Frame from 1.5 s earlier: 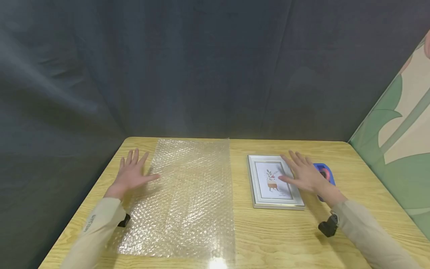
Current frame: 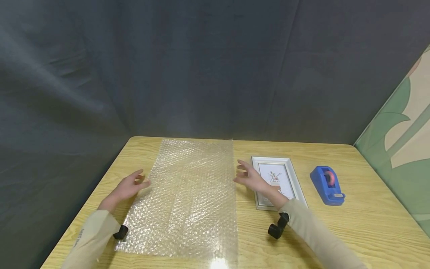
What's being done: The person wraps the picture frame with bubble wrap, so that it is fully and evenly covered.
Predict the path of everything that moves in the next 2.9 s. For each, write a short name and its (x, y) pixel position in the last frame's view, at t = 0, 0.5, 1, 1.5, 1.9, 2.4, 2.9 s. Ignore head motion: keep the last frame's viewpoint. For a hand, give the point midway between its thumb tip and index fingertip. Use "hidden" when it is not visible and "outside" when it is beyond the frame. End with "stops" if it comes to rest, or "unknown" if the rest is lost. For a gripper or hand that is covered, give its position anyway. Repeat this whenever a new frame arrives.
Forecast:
left hand: (151, 176) (152, 180) (157, 175) (157, 175) (150, 187) (153, 184) (148, 188)
right hand: (241, 169) (239, 169) (242, 170) (243, 169) (244, 161) (250, 163) (251, 166)

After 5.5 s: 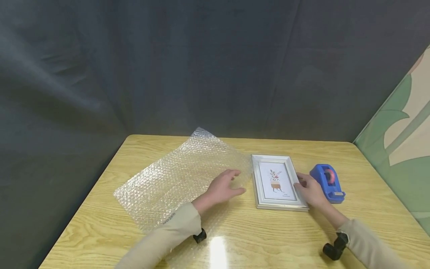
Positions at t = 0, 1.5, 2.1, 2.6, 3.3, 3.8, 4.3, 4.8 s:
white picture frame: (278, 181) (283, 189) (285, 190) (290, 193) (284, 188) (262, 181) (239, 177) (219, 174)
left hand: (248, 180) (271, 192) (270, 194) (274, 189) (267, 184) (245, 178) (223, 175) (204, 172)
right hand: (301, 179) (307, 188) (311, 189) (318, 186) (311, 181) (290, 175) (267, 171) (245, 167)

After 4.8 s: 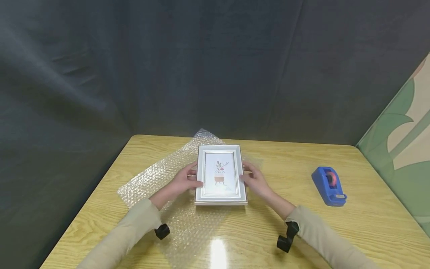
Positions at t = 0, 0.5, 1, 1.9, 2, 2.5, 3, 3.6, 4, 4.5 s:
white picture frame: (220, 174) (206, 176) (198, 177) stops
left hand: (205, 172) (192, 175) (185, 177) (184, 178) (184, 178) (178, 194) (181, 195) (181, 194) stops
right hand: (246, 168) (230, 171) (222, 174) (219, 176) (219, 176) (217, 191) (219, 193) (220, 194) (222, 193) (218, 197)

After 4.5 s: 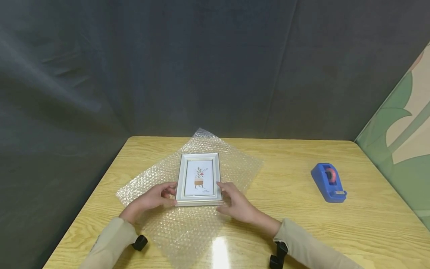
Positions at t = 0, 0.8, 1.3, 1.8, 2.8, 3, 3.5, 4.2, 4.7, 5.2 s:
left hand: (182, 191) (185, 184) (185, 185) (184, 186) (176, 165) (177, 166) (182, 171) (188, 176) stops
right hand: (221, 196) (204, 236) (202, 232) (203, 228) (203, 184) (205, 178) (209, 179) (207, 180) (206, 188) (206, 188)

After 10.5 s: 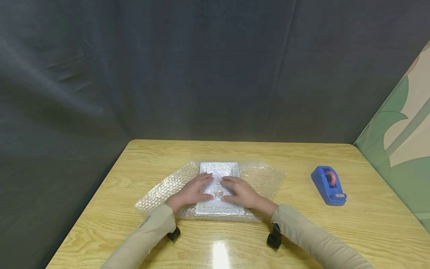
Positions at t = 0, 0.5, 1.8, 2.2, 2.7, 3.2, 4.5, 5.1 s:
right hand: (226, 190) (230, 184) (290, 174) (286, 175) (274, 181) (260, 173) (229, 179) (226, 186)

